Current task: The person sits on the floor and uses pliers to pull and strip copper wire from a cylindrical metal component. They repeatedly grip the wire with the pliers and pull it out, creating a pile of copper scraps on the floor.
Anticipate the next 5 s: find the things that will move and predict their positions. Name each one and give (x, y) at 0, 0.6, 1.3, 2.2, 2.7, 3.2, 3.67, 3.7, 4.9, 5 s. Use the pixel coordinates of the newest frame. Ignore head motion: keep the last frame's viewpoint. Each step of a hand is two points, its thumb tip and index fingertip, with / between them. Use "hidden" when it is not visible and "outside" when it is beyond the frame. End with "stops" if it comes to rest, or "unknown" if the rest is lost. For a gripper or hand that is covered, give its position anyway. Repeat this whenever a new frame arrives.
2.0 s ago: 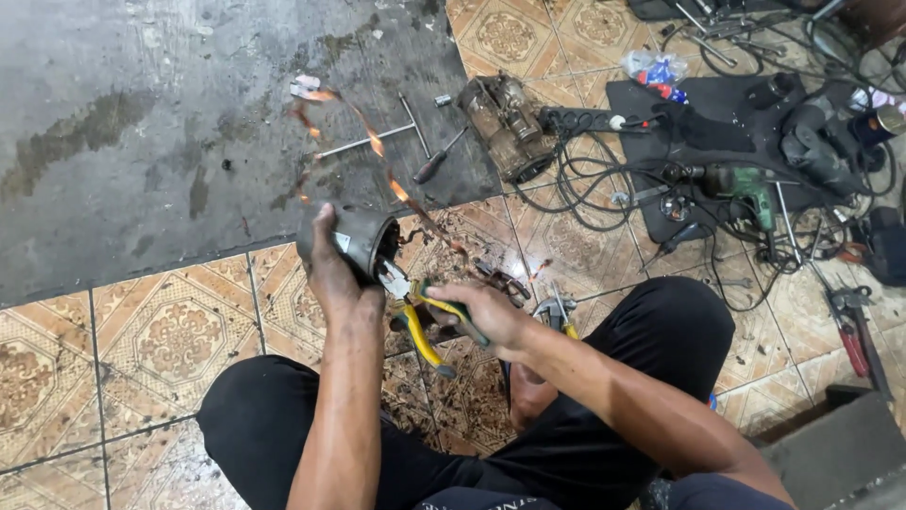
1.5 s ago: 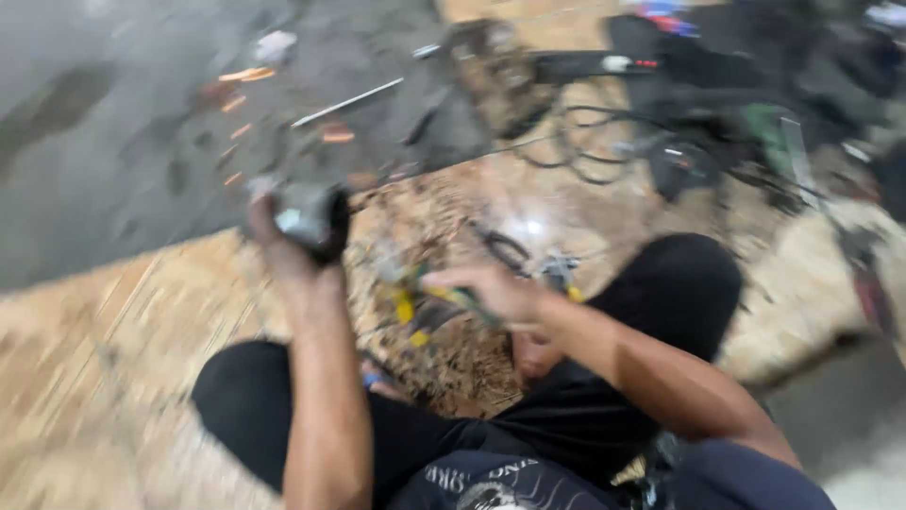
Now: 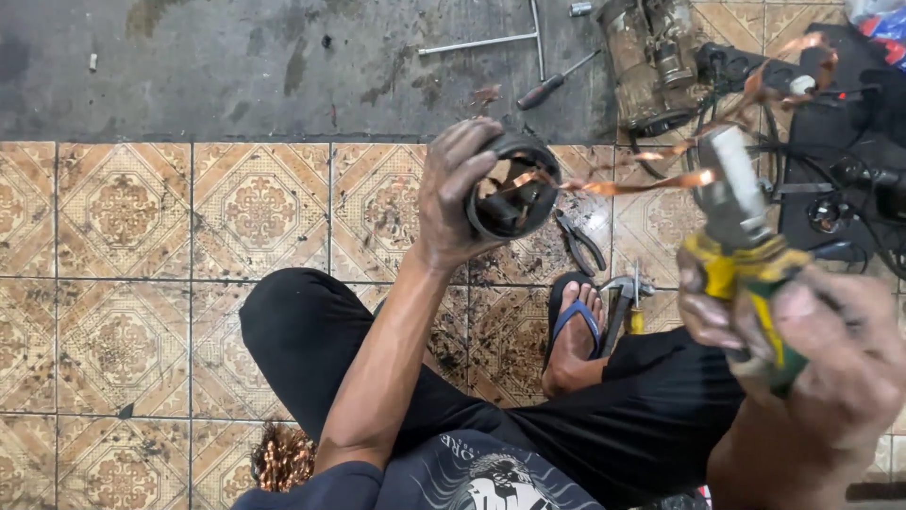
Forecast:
cylindrical metal motor housing: (510, 187) (463, 165) (445, 167) (462, 179) (487, 188) (485, 178) (473, 180) (473, 181) (471, 173) (471, 173)
yellow and green pliers: (747, 264) (638, 242) (516, 258) (516, 256) (519, 260) (520, 254) (504, 260) (504, 261) (512, 252) (514, 256)
twisted flat copper wire: (687, 178) (450, 89) (499, 124) (529, 158) (564, 163) (525, 129) (533, 141) (532, 142) (538, 113) (541, 117)
left hand: (545, 216)/(487, 156) (500, 177)/(426, 129) (405, 137)/(428, 125) (439, 149)/(447, 135) (465, 154)/(466, 150) (452, 143)/(471, 141) (446, 145)/(456, 146) (446, 145)/(457, 146) (445, 150)/(450, 154) (445, 149)/(451, 151)
right hand: (777, 310)/(727, 294) (670, 253)/(650, 270) (527, 281)/(526, 307) (514, 273)/(509, 290) (512, 285)/(531, 310) (519, 267)/(534, 306) (496, 286)/(513, 308) (496, 283)/(515, 311) (504, 271)/(529, 302) (503, 275)/(513, 299)

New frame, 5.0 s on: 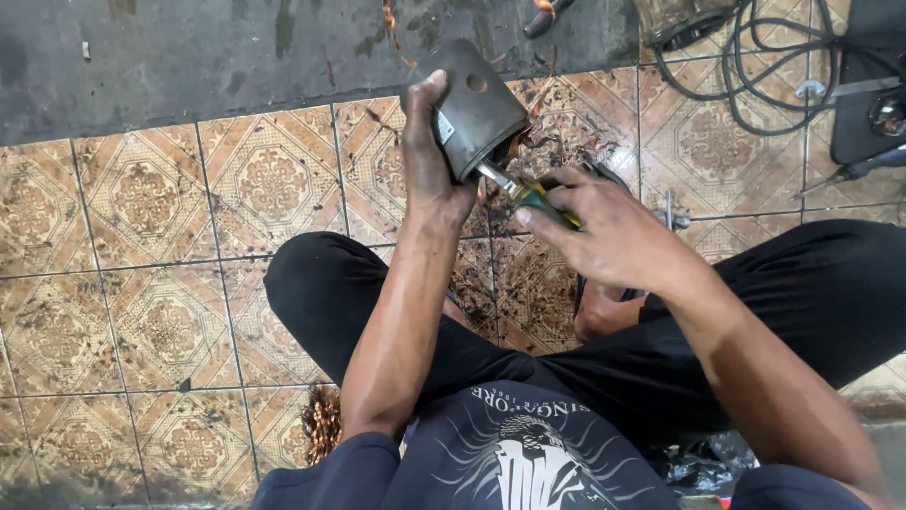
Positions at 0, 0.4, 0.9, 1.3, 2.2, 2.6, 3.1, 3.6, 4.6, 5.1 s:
cylindrical metal motor housing: (471, 108) (465, 109) (464, 100) (485, 90) (481, 121) (549, 154) (545, 151) (521, 145) (502, 121) (555, 136)
yellow and green pliers: (527, 195) (511, 195) (512, 193) (529, 168) (691, 150) (614, 161) (598, 168) (581, 189) (599, 131) (631, 98)
twisted flat copper wire: (544, 28) (531, 107) (555, 77) (559, 63) (460, 13) (617, 17) (580, 20) (542, 26) (531, 57) (614, 66)
left hand: (438, 82)/(447, 86) (452, 80)/(448, 67) (425, 83)/(446, 53) (461, 75)/(462, 50) (524, 149)/(449, 61) (578, 195)/(548, 98) (571, 194)/(533, 92) (554, 187)/(511, 91) (542, 148)/(488, 78) (596, 165)/(549, 89)
right hand: (517, 217)/(531, 242) (500, 215)/(516, 223) (520, 191)/(516, 231) (515, 177)/(514, 192) (685, 176)/(681, 159) (600, 195)/(618, 191) (587, 195)/(594, 203) (587, 196)/(585, 232) (569, 161)/(594, 183) (564, 166)/(602, 157)

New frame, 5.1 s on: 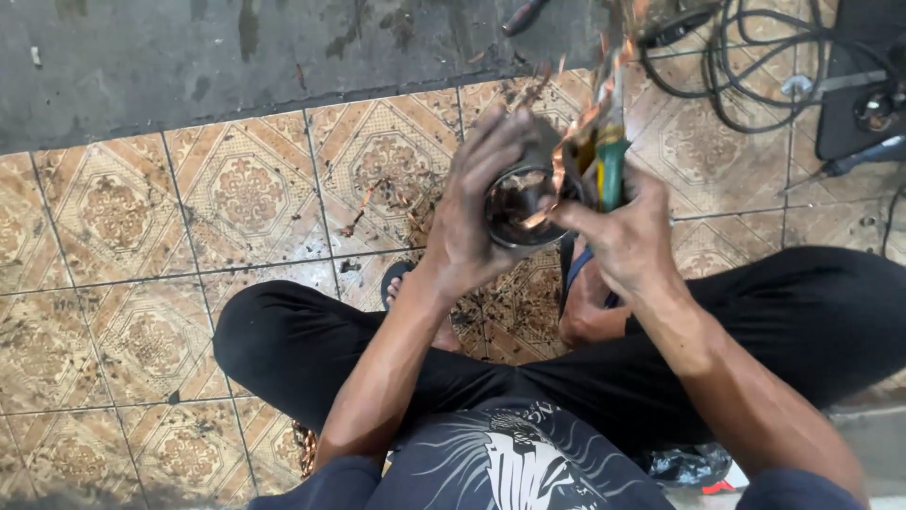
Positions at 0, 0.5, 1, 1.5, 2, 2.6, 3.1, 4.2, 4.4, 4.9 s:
cylindrical metal motor housing: (524, 187) (514, 191) (421, 157) (361, 174) (414, 150) (373, 166) (408, 154) (418, 141) (416, 136) (420, 126)
yellow and green pliers: (604, 139) (572, 156) (564, 227) (513, 266) (458, 278) (454, 278) (472, 237) (458, 231) (467, 236) (455, 226)
twisted flat copper wire: (583, 116) (488, 111) (310, 164) (233, 214) (292, 165) (221, 225) (278, 189) (267, 226) (263, 222) (288, 222)
left hand: (568, 209)/(514, 146) (497, 143)/(518, 148) (373, 139)/(414, 114) (302, 178)/(369, 111) (361, 143)/(398, 119) (305, 179)/(402, 118) (360, 168)/(398, 109) (364, 116)/(389, 97) (356, 114)/(394, 89) (356, 118)/(369, 88)
right hand: (537, 207)/(576, 197) (524, 239)/(571, 222) (591, 248)/(561, 219) (554, 279)/(533, 271) (481, 282)/(489, 319) (483, 282)/(469, 316) (493, 221)/(488, 252) (475, 211)/(452, 231) (486, 216)/(477, 242) (469, 222)/(442, 248)

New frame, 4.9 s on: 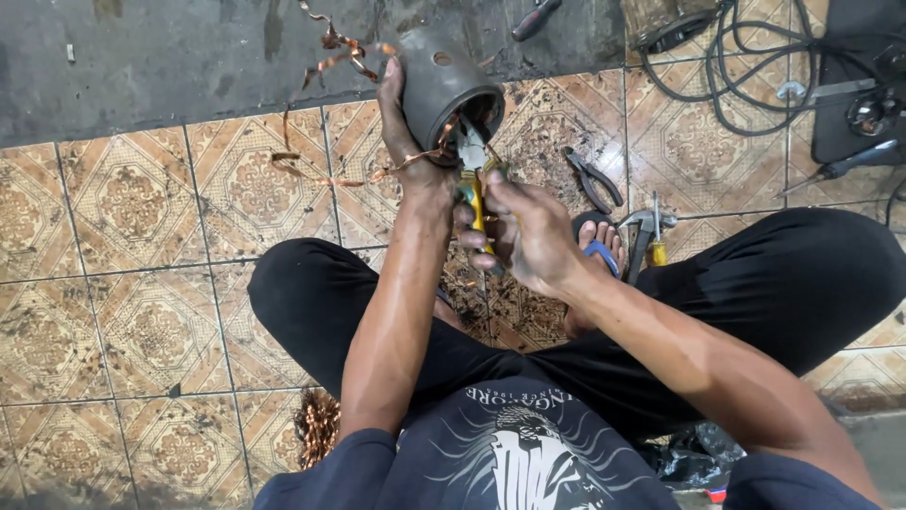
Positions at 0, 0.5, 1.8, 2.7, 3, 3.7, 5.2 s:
cylindrical metal motor housing: (447, 93) (438, 88) (442, 100) (459, 102) (453, 99) (449, 105) (463, 132)
twisted flat copper wire: (319, 180) (313, 199) (307, 195) (348, 159) (355, 217) (357, 226) (320, 128)
left hand: (390, 79)/(400, 59) (382, 74)/(395, 55) (383, 83)/(412, 59) (412, 79)/(425, 67) (410, 74)/(421, 61) (398, 74)/(419, 68) (420, 93)/(469, 105)
right hand: (494, 174)/(466, 203) (478, 191)/(475, 198) (510, 180)/(507, 201) (490, 169)/(483, 205) (478, 182)/(480, 215) (459, 195)/(467, 163) (483, 194)/(499, 198)

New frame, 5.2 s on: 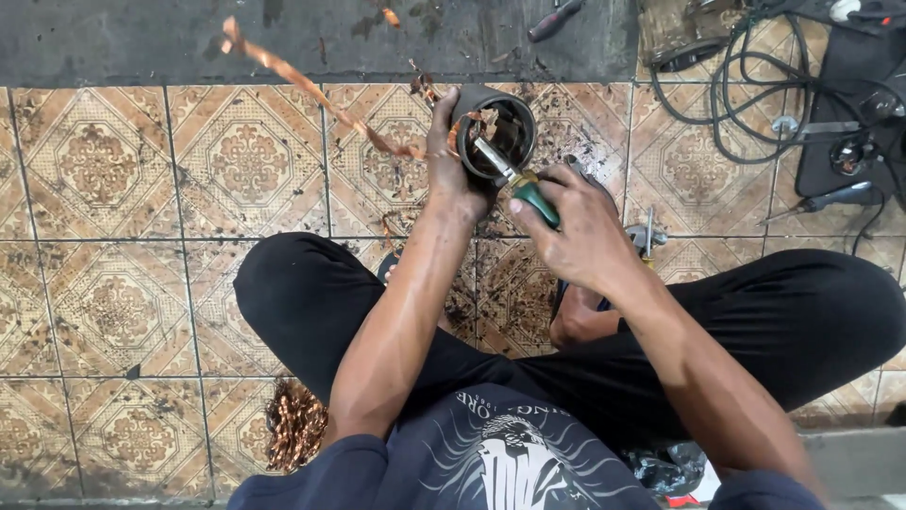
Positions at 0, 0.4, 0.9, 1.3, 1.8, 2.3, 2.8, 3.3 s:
cylindrical metal motor housing: (491, 135) (486, 123) (480, 117) (466, 119) (459, 117) (479, 125) (476, 117) (451, 116)
yellow and green pliers: (522, 184) (521, 176) (516, 179) (520, 187) (516, 196) (577, 174) (593, 163) (537, 201)
twisted flat copper wire: (340, 113) (401, 67) (358, 90) (394, 64) (451, 50) (564, 87) (545, 208) (537, 96)
left hand: (454, 89)/(497, 106) (448, 82)/(469, 88) (434, 86)/(466, 83) (434, 95)/(441, 95) (447, 92)/(424, 97) (493, 102)/(442, 101) (443, 79)/(462, 77) (400, 89)/(443, 83)
right hand: (510, 204)/(520, 207) (514, 192)/(525, 216) (509, 198)/(519, 211) (514, 207)/(522, 237) (513, 211)/(518, 236) (563, 203)/(576, 193) (587, 183)/(581, 191) (541, 218)/(536, 235)

